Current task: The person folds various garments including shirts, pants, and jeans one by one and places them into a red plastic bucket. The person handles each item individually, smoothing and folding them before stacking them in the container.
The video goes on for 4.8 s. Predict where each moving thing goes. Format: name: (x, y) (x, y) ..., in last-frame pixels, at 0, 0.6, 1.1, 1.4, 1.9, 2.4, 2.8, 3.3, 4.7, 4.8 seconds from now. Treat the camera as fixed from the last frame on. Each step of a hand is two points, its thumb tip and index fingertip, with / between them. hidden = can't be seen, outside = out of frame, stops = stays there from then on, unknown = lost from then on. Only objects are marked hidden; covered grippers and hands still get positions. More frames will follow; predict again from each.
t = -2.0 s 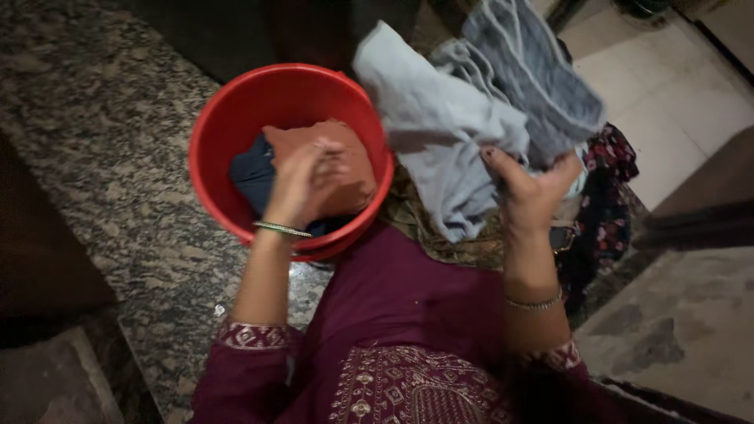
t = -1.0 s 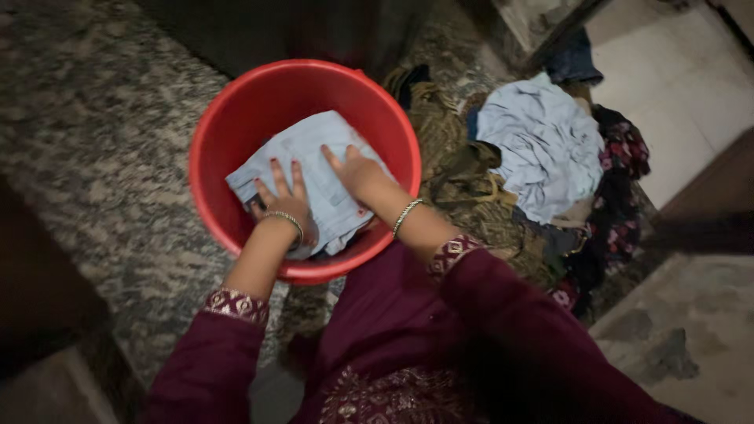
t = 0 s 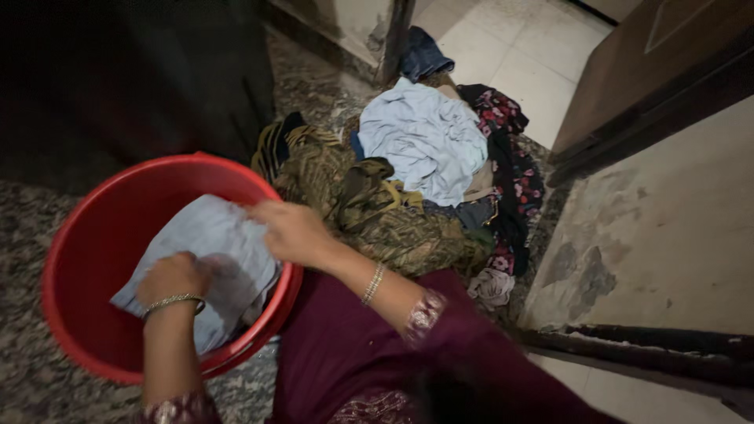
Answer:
pale blue striped shirt: (422, 139) (422, 139) (417, 135) (397, 185) (390, 219) (400, 164) (468, 131) (426, 141) (416, 161) (411, 168)
left hand: (212, 263)/(188, 266) (402, 177)/(398, 169) (388, 178)/(381, 184) (375, 208)/(377, 201) (358, 212)/(359, 191) (335, 98)/(329, 96) (412, 32)/outside outside (286, 26)/(256, 31) outside
right hand: (274, 233)/(253, 215) (446, 179)/(464, 172) (413, 186)/(411, 180) (404, 249)/(392, 232) (441, 207)/(438, 176) (524, 73)/(522, 95) outside (520, 138)/(510, 106) (628, 81)/(663, 39) (645, 43)/(687, 7)

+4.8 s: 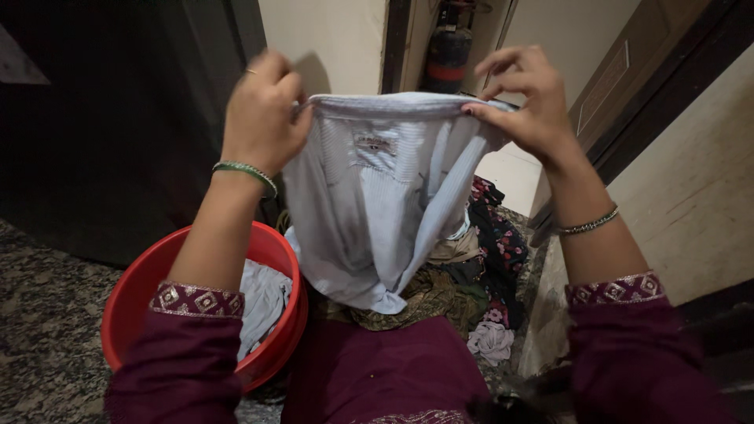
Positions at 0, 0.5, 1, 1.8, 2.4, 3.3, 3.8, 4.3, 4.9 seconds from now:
pale blue striped shirt: (377, 200) (393, 186) (386, 187) (384, 185) (394, 173) (434, 146) (453, 163) (464, 162) (423, 139)
left hand: (310, 98)/(301, 95) (343, 107)/(355, 79) (371, 122)/(350, 106) (388, 76)/(364, 78) (389, 117)/(392, 79) (379, 175)/(371, 143) (368, 241)/(369, 232) (229, 145)/(233, 143) (144, 115)/(151, 100)
right hand: (470, 113)/(480, 97) (471, 95)/(461, 78) (461, 90)/(463, 75) (398, 85)/(422, 42) (417, 65)/(414, 45) unknown

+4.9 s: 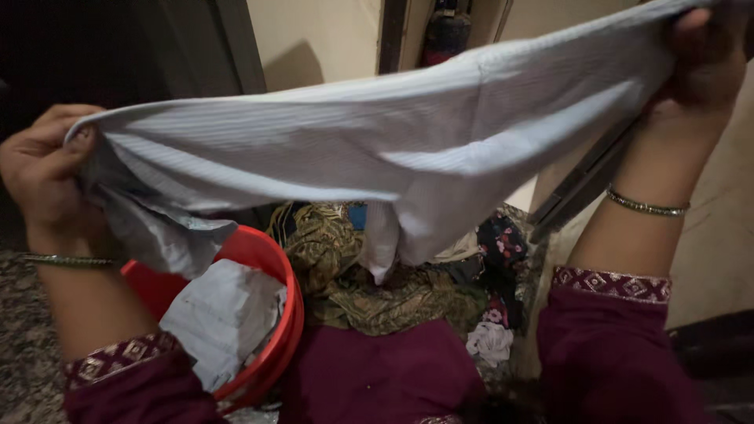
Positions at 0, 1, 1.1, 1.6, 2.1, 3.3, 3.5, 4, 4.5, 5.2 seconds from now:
pale blue striped shirt: (412, 147) (406, 123) (412, 139) (426, 181) (430, 164) (411, 280) (410, 277) (408, 261) (411, 231) (413, 235)
left hand: (96, 132)/(101, 114) (157, 124)/(165, 114) (165, 134)/(171, 126) (209, 148)/(208, 143) (205, 103)/(209, 97) (417, 314)/(419, 288) (407, 308)/(409, 300) (385, 255)/(392, 284) (389, 267)/(373, 243) (380, 271)/(388, 251)

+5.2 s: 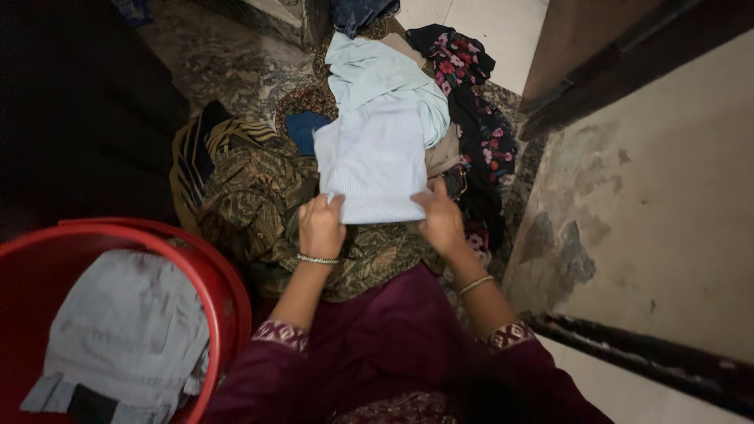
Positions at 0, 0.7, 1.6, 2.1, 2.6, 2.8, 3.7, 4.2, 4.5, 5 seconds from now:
pale blue striped shirt: (372, 165) (402, 317) (396, 284) (284, 313) outside (62, 402) (80, 394) (48, 401) stops
left hand: (333, 220)/(341, 192) (355, 348)/(361, 330) (361, 316)/(368, 278) (201, 358)/(201, 349) outside outside outside/(29, 400) (91, 363)/(60, 341) (240, 265)/(224, 252) (300, 218)/(300, 211)
right hand: (420, 223)/(414, 194) (481, 318)/(470, 294) (451, 319)/(438, 291) (348, 358)/(334, 344) outside outside outside (178, 360)/(143, 362) (336, 219)/(332, 203) (392, 137)/(407, 148)

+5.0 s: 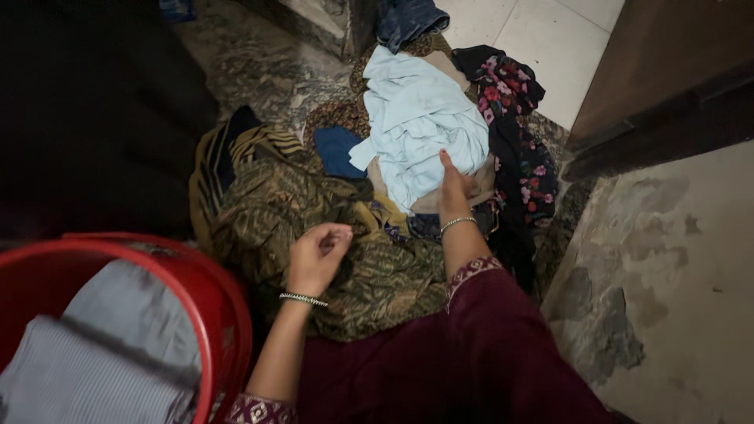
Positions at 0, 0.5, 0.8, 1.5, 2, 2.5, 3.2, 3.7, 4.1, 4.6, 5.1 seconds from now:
pale mint shirt: (422, 124) (415, 127) (342, 222) (352, 240) (413, 243) (406, 329) (346, 279) (339, 156) (362, 235) (369, 233) (365, 244)
left hand: (347, 236)/(347, 228) (343, 227)/(347, 220) (326, 256)/(325, 236) (282, 288)/(296, 268) (152, 314)/(226, 276) outside (140, 355)/(103, 309) unknown
right hand: (440, 154)/(454, 166) (437, 168)/(442, 147) (358, 316)/(334, 292) (436, 280)/(423, 268) outside/(696, 367) outside (519, 308)/(492, 260) unknown

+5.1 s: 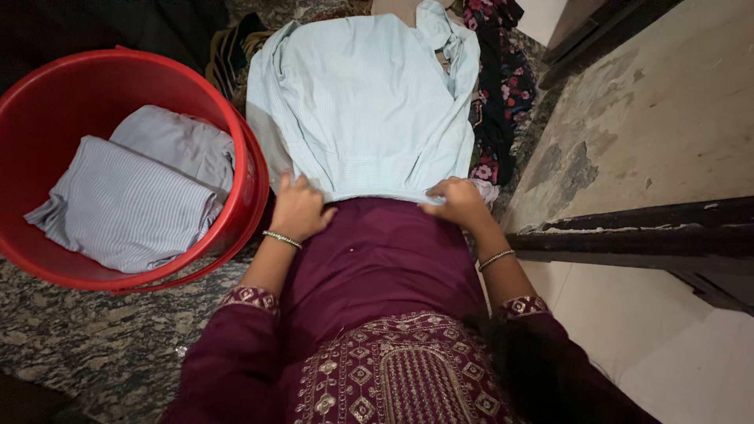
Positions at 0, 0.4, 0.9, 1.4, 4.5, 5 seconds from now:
pale mint shirt: (363, 108) (361, 79) outside (400, 12) outside outside
left hand: (326, 207)/(315, 202) (320, 148)/(324, 135) outside outside (367, 82)/(370, 68) (327, 89)/(328, 87)
right hand: (427, 204)/(431, 195) (453, 139)/(440, 128) outside outside unknown

